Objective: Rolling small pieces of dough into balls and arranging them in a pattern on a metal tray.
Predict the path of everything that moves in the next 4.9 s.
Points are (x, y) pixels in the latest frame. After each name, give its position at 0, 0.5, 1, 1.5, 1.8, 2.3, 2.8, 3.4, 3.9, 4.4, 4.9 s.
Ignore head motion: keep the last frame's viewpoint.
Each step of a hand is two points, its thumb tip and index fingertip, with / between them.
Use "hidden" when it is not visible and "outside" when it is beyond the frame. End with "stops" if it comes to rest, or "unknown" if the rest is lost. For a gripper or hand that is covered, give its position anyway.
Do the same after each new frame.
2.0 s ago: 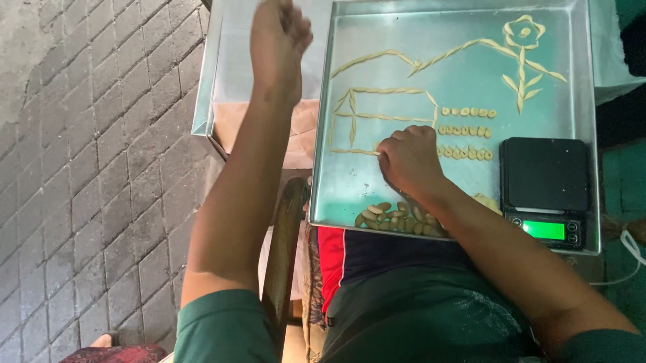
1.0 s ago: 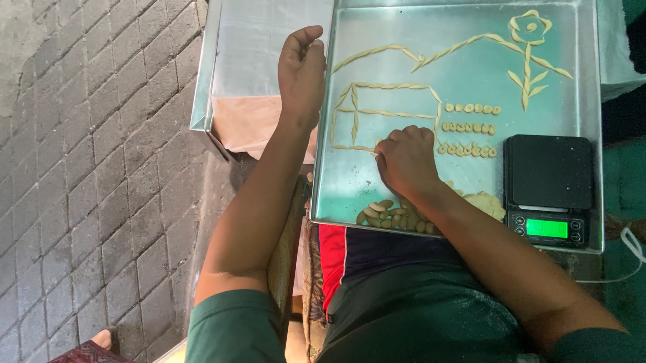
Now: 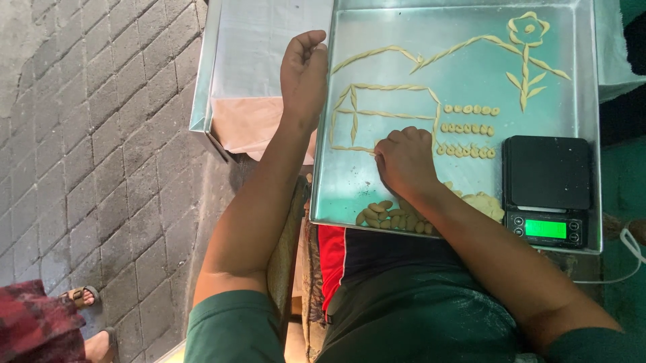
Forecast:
small tapered dough piece: (373, 153) (375, 153) (544, 83) (516, 152) (490, 165) (485, 162) (479, 159) (473, 158) (477, 91) (375, 157) (373, 157)
left hand: (319, 49)/(324, 35) (327, 50)/(329, 39) (550, 80)/(549, 34) (511, 88)/(582, 85) (466, 113)/(550, 99) (461, 121)/(483, 87) (425, 120)/(505, 92) (423, 123)/(498, 91) (400, 31)/(470, 7) (365, 120)/(365, 105) (364, 155)/(362, 143)
right hand: (380, 152)/(379, 157) (388, 147)/(381, 153) (536, 86)/(547, 69) (520, 155)/(530, 150) (503, 162)/(504, 157) (513, 146)/(534, 102) (564, 133)/(558, 55) (560, 125)/(554, 59) (476, 100)/(485, 90) (382, 162)/(382, 162) (383, 164)/(383, 157)

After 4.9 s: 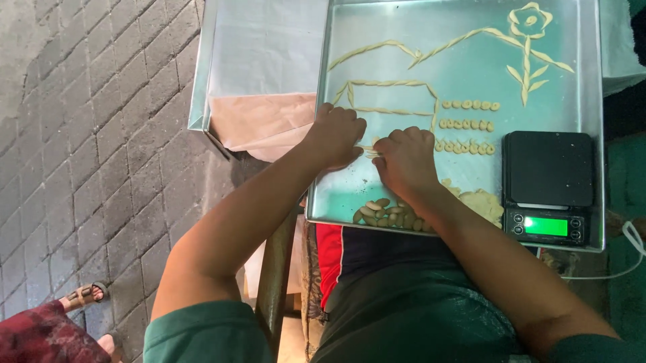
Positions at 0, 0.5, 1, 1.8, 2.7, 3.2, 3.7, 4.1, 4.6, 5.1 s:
left hand: (360, 150)/(358, 138) (368, 157)/(371, 141) (367, 154)/(370, 143) (367, 154)/(368, 142) (374, 148)/(364, 136) (355, 122)/(348, 119) (337, 112)/(331, 106) (336, 117)/(330, 108) stops
right hand: (379, 160)/(380, 153) (383, 158)/(383, 155) (380, 158)/(382, 156) (380, 158)/(379, 153) (403, 145)/(399, 144) (466, 216)/(462, 195) (458, 208)/(461, 203) (477, 203)/(467, 198) (477, 210)/(466, 197) (489, 203)/(484, 199)

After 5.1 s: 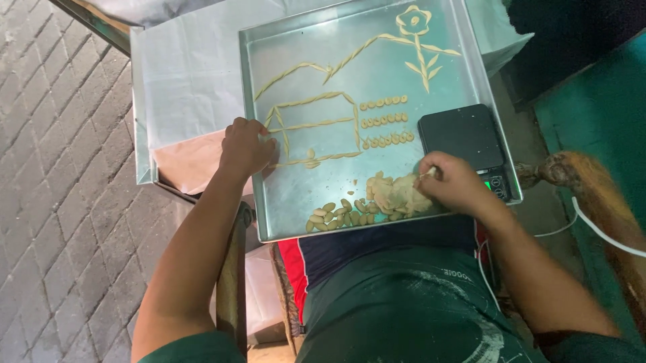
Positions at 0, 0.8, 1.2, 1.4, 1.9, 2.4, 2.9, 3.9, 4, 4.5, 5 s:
small dough piece: (431, 172) (463, 131) (463, 131) (463, 131) (463, 131) (463, 131) (461, 132) (409, 180) (408, 178) (454, 140) (454, 140)
left hand: (271, 141)/(263, 135) (270, 141)/(265, 134) (269, 141)/(265, 134) (269, 141)/(265, 134) (269, 141)/(264, 134) (267, 142)/(261, 135) (266, 139)/(262, 132) (400, 180)/(402, 175) (401, 184)/(401, 179) (392, 200)/(386, 194) (335, 210)/(336, 176)
right hand: (418, 183)/(414, 180) (499, 126)/(495, 122) (505, 125)/(501, 120) (503, 125)/(501, 121) (495, 128)/(494, 122) (476, 138)/(477, 127) (461, 142)/(464, 129) (405, 186)/(405, 181) (412, 182)/(411, 176) (468, 125)/(471, 119) (496, 122)/(496, 117)

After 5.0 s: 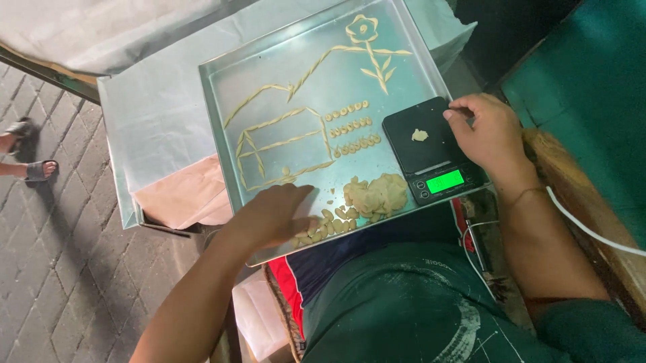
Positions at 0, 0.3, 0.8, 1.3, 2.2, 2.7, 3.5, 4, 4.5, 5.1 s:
small dough piece: (419, 135) (419, 135) (419, 135) (417, 135) (327, 170) (357, 143) hidden hidden hidden (438, 112)
small dough ball: hidden hidden hidden hidden hidden hidden hidden hidden (186, 137) (221, 133)
left hand: (313, 223)/(310, 189) (306, 214)/(301, 180) (308, 214)/(300, 180) (309, 215)/(300, 182) (337, 173)/(339, 158) (261, 137)/(269, 123) (210, 138)/(220, 131) (196, 135)/(216, 130) (191, 134)/(190, 131) (219, 141)/(220, 116)
right hand: (452, 111)/(452, 106) (450, 112)/(451, 107) (443, 121)/(441, 115) (426, 133)/(425, 126) (338, 173)/(331, 166) (363, 148)/(357, 137) (431, 116)/(434, 111) (448, 104)/(444, 111) (443, 108)/(441, 100) (436, 115)/(432, 102)

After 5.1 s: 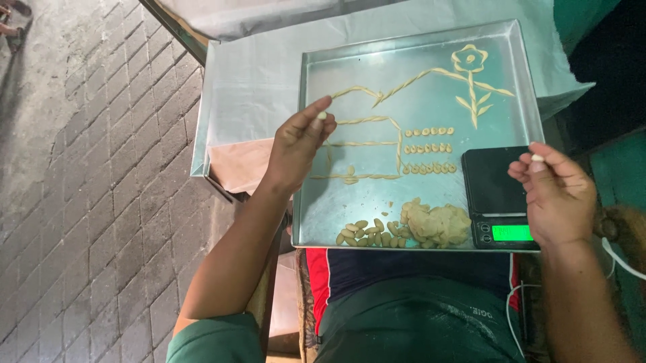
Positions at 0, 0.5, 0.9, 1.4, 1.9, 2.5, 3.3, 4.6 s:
small dough piece: (537, 158) (408, 167) (404, 185) (401, 203) (454, 182) (526, 152) (571, 132) (444, 189)
small dough ball: (322, 116) (391, 167) hidden hidden hidden hidden hidden hidden
left hand: (319, 122)/(325, 101) (392, 170)/(395, 154) (398, 184)/(397, 177) (396, 202)/(397, 198) (396, 185)/(408, 174) (332, 130)/(346, 128) (321, 119)/(329, 112) (430, 155)/(456, 162)
right hand: (532, 162)/(530, 148) (408, 170)/(406, 157) (400, 183)/(401, 180) (402, 207)/(399, 194) (431, 185)/(432, 182) (531, 147)/(522, 145) (568, 139)/(568, 133) (443, 191)/(442, 182)

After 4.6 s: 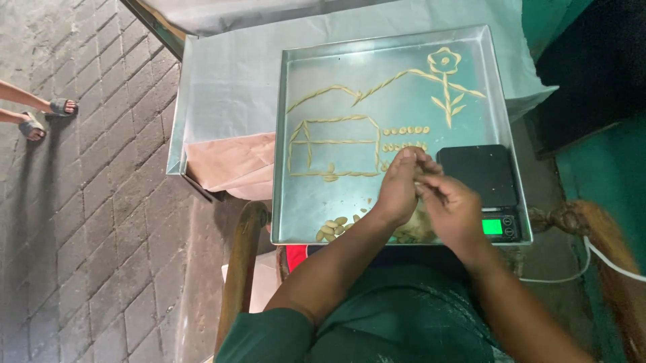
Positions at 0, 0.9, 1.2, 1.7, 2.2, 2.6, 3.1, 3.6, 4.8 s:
small dough piece: (418, 184) hidden hidden (386, 165) hidden hidden hidden (373, 169) (414, 158)
small dough ball: hidden (400, 123) (385, 127) (385, 129) (379, 141) (374, 138) (371, 137) (367, 137) hidden
left hand: (406, 152)/(430, 158) (396, 135)/(422, 112) (356, 151)/(383, 117) (341, 140)/(389, 123) (346, 146)/(385, 125) (336, 144)/(385, 130) (333, 142)/(383, 110) (325, 145)/(372, 136) (390, 159)/(394, 151)
right hand: (417, 186)/(416, 177) (410, 109)/(406, 102) (393, 147)/(410, 110) (410, 124)/(421, 77) (393, 128)/(413, 85) (358, 138)/(396, 92) (383, 117)/(399, 83) (373, 180)/(377, 158) (415, 154)/(410, 142)

